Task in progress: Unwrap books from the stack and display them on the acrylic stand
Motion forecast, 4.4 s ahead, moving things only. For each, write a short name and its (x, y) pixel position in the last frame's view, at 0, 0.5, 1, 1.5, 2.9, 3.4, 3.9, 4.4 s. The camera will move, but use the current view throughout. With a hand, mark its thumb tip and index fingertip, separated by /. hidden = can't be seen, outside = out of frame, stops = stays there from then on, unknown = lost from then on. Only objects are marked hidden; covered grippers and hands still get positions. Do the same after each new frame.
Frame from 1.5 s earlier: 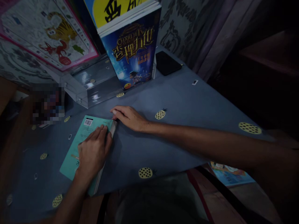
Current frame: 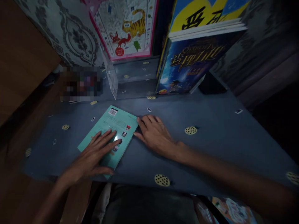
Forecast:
teal paperback book: (110, 138) (107, 132) (113, 132) (115, 133) (106, 135) (110, 137) (110, 135) (105, 104)
left hand: (116, 169)/(122, 140) (119, 161)/(123, 140) (119, 161)/(124, 153) (117, 161)/(125, 155) (93, 132)/(93, 124) (87, 147)/(94, 139) (101, 138)/(105, 130) unknown
right hand: (133, 131)/(136, 119) (122, 116)/(122, 107) (127, 138)/(116, 135) (127, 142)/(118, 143) (119, 132)/(115, 123) (123, 134)/(119, 123) (124, 134)/(119, 128) (128, 120)/(123, 107)

